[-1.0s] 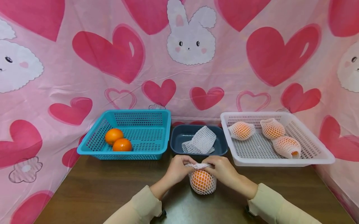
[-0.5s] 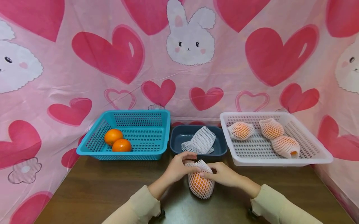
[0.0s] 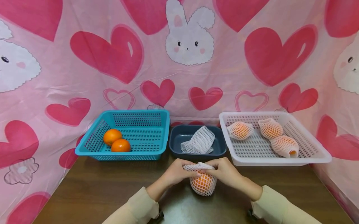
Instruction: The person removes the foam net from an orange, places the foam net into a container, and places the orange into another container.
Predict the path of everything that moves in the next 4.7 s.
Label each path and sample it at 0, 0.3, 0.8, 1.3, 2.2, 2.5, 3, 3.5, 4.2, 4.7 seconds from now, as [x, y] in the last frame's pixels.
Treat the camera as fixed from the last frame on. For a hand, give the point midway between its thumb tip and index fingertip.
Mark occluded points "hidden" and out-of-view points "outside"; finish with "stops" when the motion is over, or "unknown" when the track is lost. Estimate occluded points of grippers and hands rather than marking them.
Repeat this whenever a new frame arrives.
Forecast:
orange: [203, 182] [200, 183] [199, 182] [197, 177] [195, 178] [195, 179] [192, 179] [189, 183] [191, 180] [188, 180]
white foam net: [203, 178] [200, 179] [199, 178] [197, 172] [195, 173] [195, 174] [192, 171] [191, 172] [191, 167] [189, 164]
left hand: [199, 174] [195, 173] [197, 168] [195, 170] [190, 169] [193, 170] [192, 168] [190, 168] [191, 168] [188, 164]
right hand: [201, 173] [199, 176] [201, 176] [202, 169] [199, 173] [200, 174] [197, 173] [197, 174] [196, 169] [194, 166]

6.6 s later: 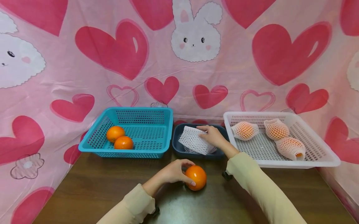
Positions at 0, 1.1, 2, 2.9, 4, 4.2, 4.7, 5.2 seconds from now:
orange: [196, 178] [197, 178] [197, 173] [186, 160] [159, 140] [156, 138] [146, 135] [145, 137]
white foam net: [196, 141] [189, 142] [189, 143] [196, 145] stops
left hand: [195, 176] [196, 175] [196, 170] [184, 156] [155, 136] [152, 135] [142, 132] [143, 134]
right hand: [197, 131] [194, 147] [194, 148] [188, 141] [175, 138] [173, 138] [168, 139] [169, 139]

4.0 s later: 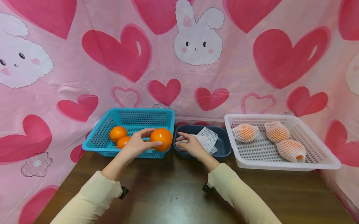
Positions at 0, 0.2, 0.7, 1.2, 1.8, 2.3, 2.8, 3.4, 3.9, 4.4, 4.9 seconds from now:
orange: [161, 140] [158, 138] [148, 135] [147, 137] [146, 142] [142, 144] stops
left hand: [157, 136] [154, 135] [145, 132] [145, 134] [147, 141] [141, 143] [137, 142] [138, 142] [140, 142] [141, 139] [154, 130]
right hand: [177, 138] [174, 138] [170, 139] [170, 139] [170, 139] [170, 139] [170, 139] [170, 139] [172, 140] [185, 140] [204, 135]

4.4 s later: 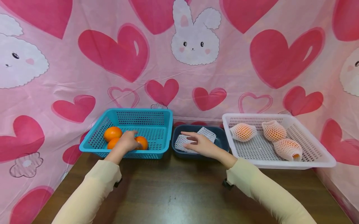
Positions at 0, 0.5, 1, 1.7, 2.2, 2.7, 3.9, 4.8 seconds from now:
orange: [243, 133] [243, 133] [243, 133] [243, 133] [242, 132] [241, 131] [241, 138] [241, 141]
white foam net: [243, 133] [243, 133] [243, 133] [243, 133] [239, 132] [238, 131] [238, 138] [239, 141]
left hand: [139, 139] [151, 131] [174, 133] [198, 137] [223, 144] [233, 145] stops
right hand: [183, 140] [202, 134] [221, 130] [239, 129] [245, 130] [243, 132] [242, 137] [242, 140]

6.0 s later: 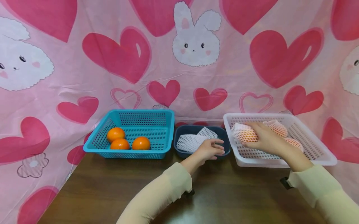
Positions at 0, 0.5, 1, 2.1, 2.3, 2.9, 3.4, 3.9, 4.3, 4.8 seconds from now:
orange: [248, 134] [236, 140] [222, 152] [202, 181] stops
white foam net: [245, 133] [233, 138] [219, 151] [201, 180] [201, 180] [201, 181] [202, 181] [202, 181] [200, 179] [199, 178]
left hand: [226, 148] [216, 152] [203, 158] [197, 172] [195, 172] [194, 172] [195, 173] [196, 171] [198, 177] [196, 176]
right hand: [244, 135] [233, 140] [217, 153] [198, 177] [197, 176] [197, 177] [197, 176] [200, 173] [200, 169] [201, 173]

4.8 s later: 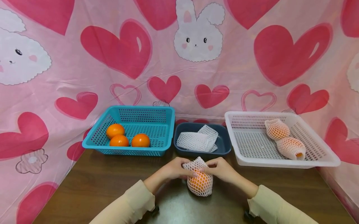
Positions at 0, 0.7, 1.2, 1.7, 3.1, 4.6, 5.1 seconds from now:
orange: [200, 180] [197, 182] [197, 182] [192, 181] [188, 184] stops
white foam net: [199, 177] [198, 178] [197, 177] [195, 173] [194, 174] [197, 163] [204, 145]
left hand: [196, 174] [193, 173] [193, 172] [195, 169] [194, 172] [191, 180] [190, 181]
right hand: [201, 171] [200, 171] [199, 173] [199, 168] [195, 174] [200, 160] [210, 142]

